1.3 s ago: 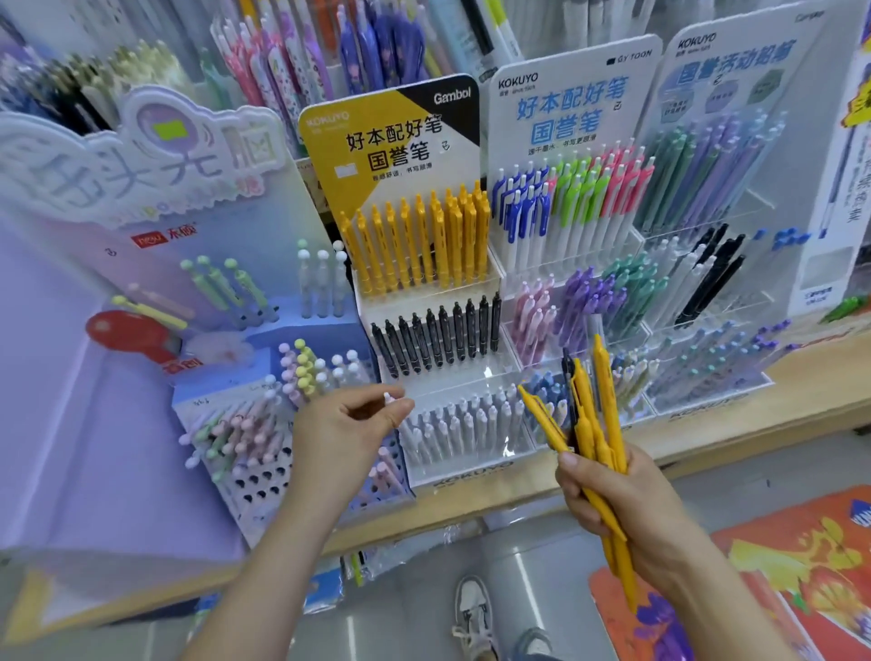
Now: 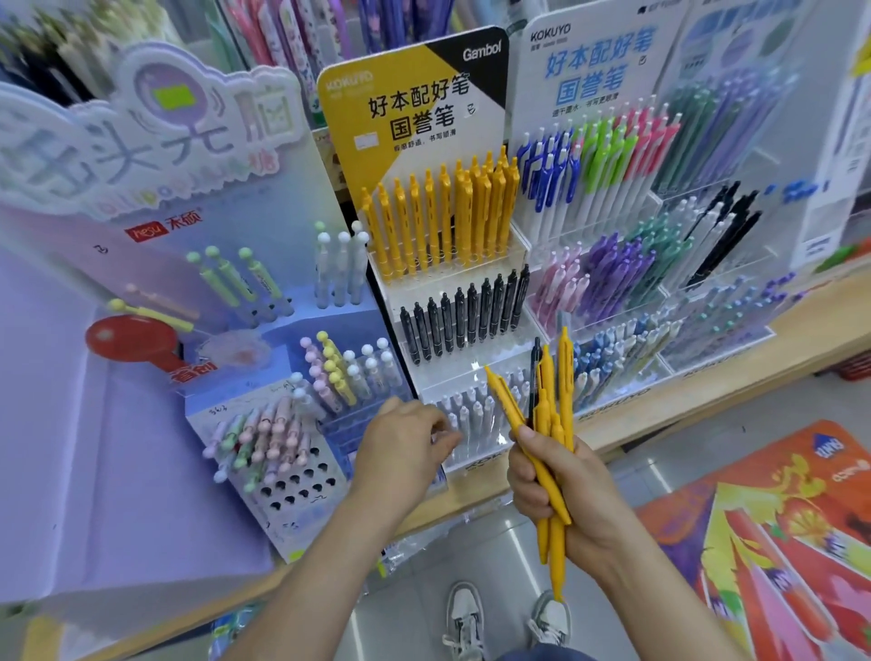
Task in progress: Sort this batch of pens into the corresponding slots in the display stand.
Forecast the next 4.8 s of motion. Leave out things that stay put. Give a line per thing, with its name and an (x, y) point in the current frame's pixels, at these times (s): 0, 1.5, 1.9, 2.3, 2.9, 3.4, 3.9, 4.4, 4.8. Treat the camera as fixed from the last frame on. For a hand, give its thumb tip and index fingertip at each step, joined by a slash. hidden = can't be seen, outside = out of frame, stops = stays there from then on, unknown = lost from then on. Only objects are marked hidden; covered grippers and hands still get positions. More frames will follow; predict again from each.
bunch of mostly yellow pens: (554, 450) (672, 402) outside outside outside outside outside outside outside
clear gel pen: (563, 334) (519, 283) (860, 228) outside outside outside outside outside outside
yellow retractable pen: (527, 443) (414, 266) (715, 163) outside outside outside outside outside outside
black retractable pen: (533, 386) (646, 337) outside outside outside outside outside outside outside
left hand: (460, 425)/(446, 430) (451, 185)/(462, 195) (812, 141)/(788, 122) outside outside outside outside outside outside
right hand: (508, 440)/(519, 450) (596, 393)/(612, 429) outside outside outside outside outside outside outside

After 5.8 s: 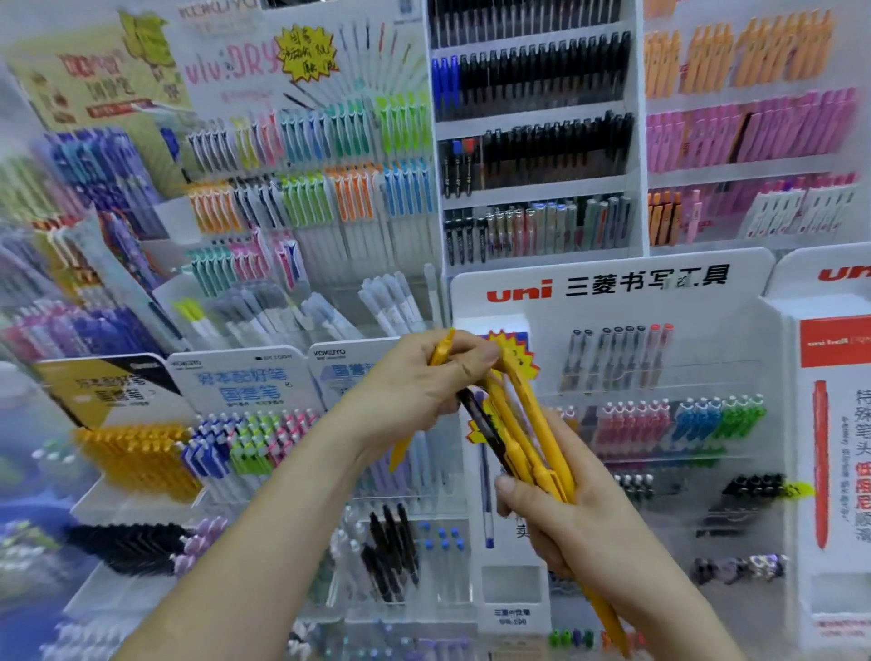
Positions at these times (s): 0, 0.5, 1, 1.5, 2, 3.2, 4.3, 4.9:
bunch of mostly yellow pens: (542, 470) (337, 518) (258, 524) (151, 562) outside outside (27, 647) (57, 611)
white retractable pen: hidden (303, 458) (197, 478) outside outside outside hidden hidden
yellow retractable pen: (423, 398) (234, 405) (117, 444) outside (4, 605) (48, 645) outside (84, 451)
black retractable pen: (490, 436) (299, 505) (215, 507) (139, 526) (111, 612) (64, 634) (39, 597) (71, 558)
left hand: (504, 345)/(514, 367) (290, 416)/(292, 411) (173, 452)/(171, 436) outside outside (43, 660)/(49, 654) outside (76, 424)/(86, 407)
right hand: (497, 470)/(499, 409) (280, 509)/(308, 510) (195, 539)/(244, 542) (129, 553)/(136, 565) (81, 644)/(105, 643) outside (1, 634)/(17, 635) (29, 590)/(67, 587)

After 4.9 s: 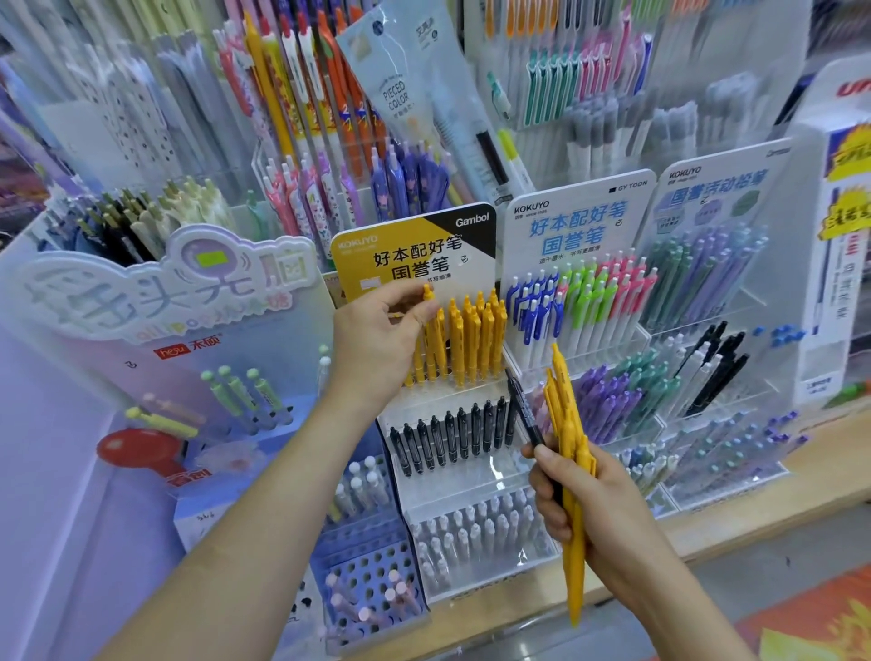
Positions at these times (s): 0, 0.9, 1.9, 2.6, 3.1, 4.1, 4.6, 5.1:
bunch of mostly yellow pens: (569, 463) (569, 460) (562, 461) (533, 481) (523, 488) (518, 508) (556, 471) (552, 475)
yellow retractable pen: (434, 331) (456, 344) (443, 351) stops
black retractable pen: (528, 423) (527, 422) (404, 424) (402, 463) stops
yellow retractable pen: hidden hidden hidden hidden hidden (473, 462) (416, 336) (430, 347)
yellow retractable pen: hidden hidden hidden hidden hidden (497, 440) (552, 410) (543, 412)
left hand: (434, 297)/(431, 277) (450, 313)/(452, 295) (393, 402)/(389, 397) (402, 439)/(398, 437) (402, 441)/(405, 436) (449, 420)/(446, 405) (414, 317)/(405, 297) (434, 328)/(432, 307)
right hand: (531, 455)/(518, 456) (531, 450)/(513, 454) (521, 449)/(515, 458) (499, 470)/(483, 472) (492, 476)/(459, 474) (473, 481)/(437, 485) (521, 442)/(501, 458) (515, 448)/(491, 463)

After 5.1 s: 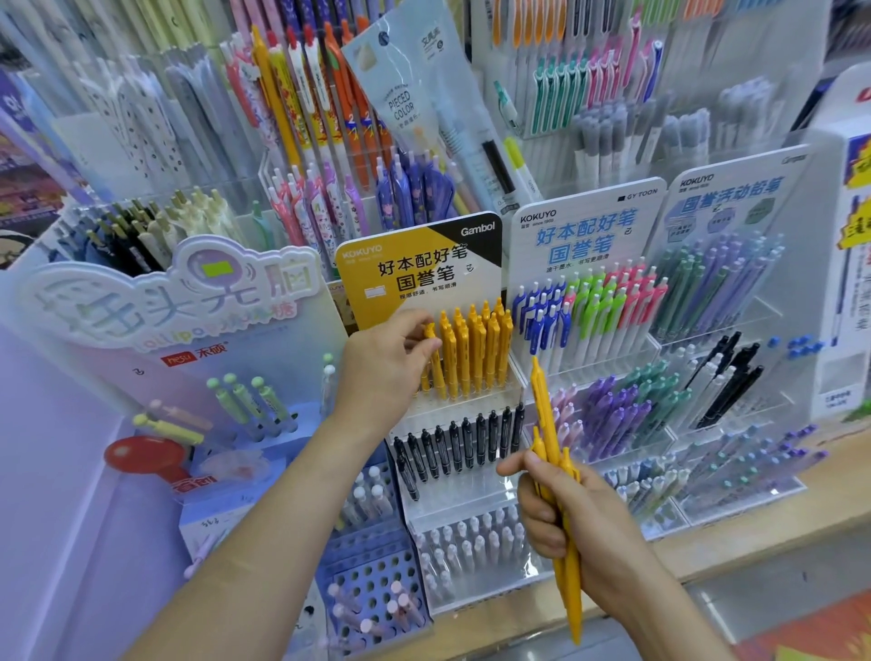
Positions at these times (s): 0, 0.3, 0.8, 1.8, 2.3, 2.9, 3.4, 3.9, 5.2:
bunch of mostly yellow pens: (557, 491) (553, 490) (553, 512) (545, 517) (555, 510) (553, 496) hidden hidden hidden
yellow retractable pen: (547, 427) (542, 429) (528, 440) (417, 353) (424, 366) (423, 364) (410, 368) stops
yellow retractable pen: hidden hidden hidden (530, 510) (513, 501) (519, 476) (494, 490) (394, 353) (411, 368)
yellow retractable pen: hidden hidden hidden (556, 527) (582, 534) (579, 513) (555, 515) (572, 503) (548, 482)
left hand: (438, 338)/(436, 317) (441, 342)/(440, 321) (503, 384)/(505, 369) (418, 335)/(410, 310) (429, 352)/(423, 323) (435, 353)/(428, 317) (503, 445)/(498, 423) (389, 326)/(382, 306) (419, 354)/(414, 332)
right hand: (519, 462)/(494, 476) (517, 462)/(493, 483) (517, 476)/(474, 502) (532, 439)/(504, 483) (520, 459)/(505, 442) (525, 443)/(504, 426) (477, 470)/(470, 462) (553, 416)/(518, 425) (528, 435)/(507, 404)

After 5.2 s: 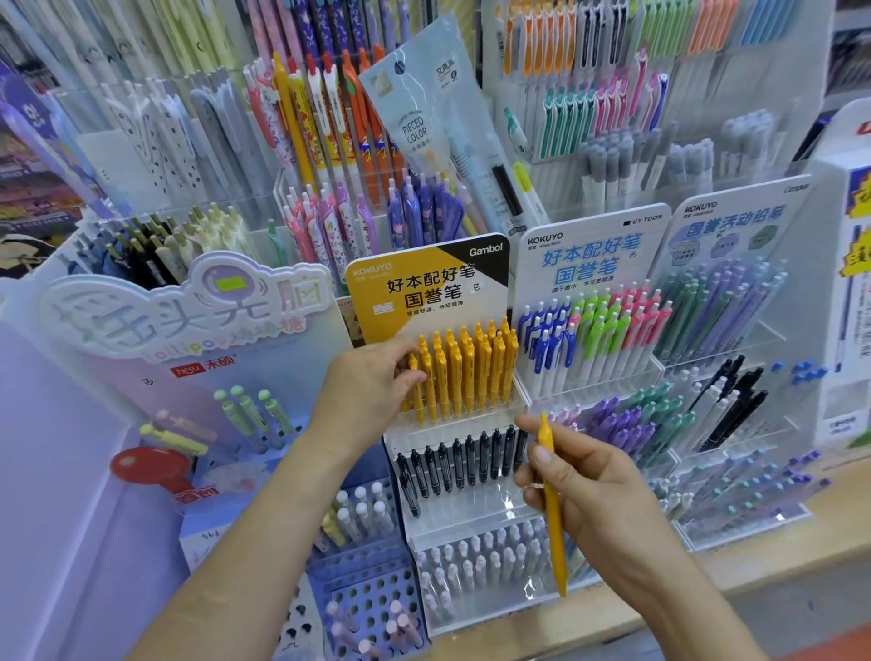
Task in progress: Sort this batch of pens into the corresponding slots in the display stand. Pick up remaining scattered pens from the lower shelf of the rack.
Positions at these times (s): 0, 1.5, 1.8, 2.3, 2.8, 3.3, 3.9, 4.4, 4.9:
yellow retractable pen: (553, 504) (387, 364) (392, 373) (392, 375) (399, 390) hidden hidden hidden hidden
left hand: (425, 370)/(421, 349) (374, 348)/(374, 331) (389, 352)/(388, 340) (388, 352)/(389, 341) (407, 370)/(405, 352) (469, 361)/(473, 348) outside outside (750, 521)/(741, 502)
right hand: (533, 456)/(512, 424) (522, 466)/(513, 438) (539, 470)/(525, 449) (543, 483)/(528, 465) (546, 508)/(528, 493) (674, 526)/(658, 508) outside outside (798, 535)/(805, 495)

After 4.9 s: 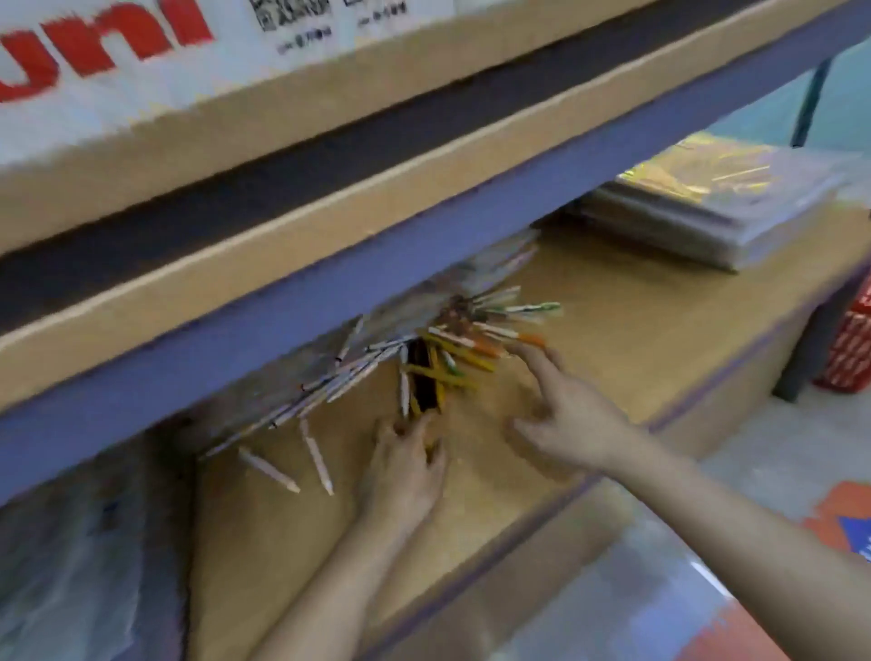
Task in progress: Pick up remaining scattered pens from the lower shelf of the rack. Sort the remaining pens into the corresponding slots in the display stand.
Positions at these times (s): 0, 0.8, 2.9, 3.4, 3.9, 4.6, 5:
left hand: (441, 434)/(434, 405) (450, 363)/(409, 361) unknown
right hand: (505, 424)/(508, 343) (480, 353)/(482, 342) unknown

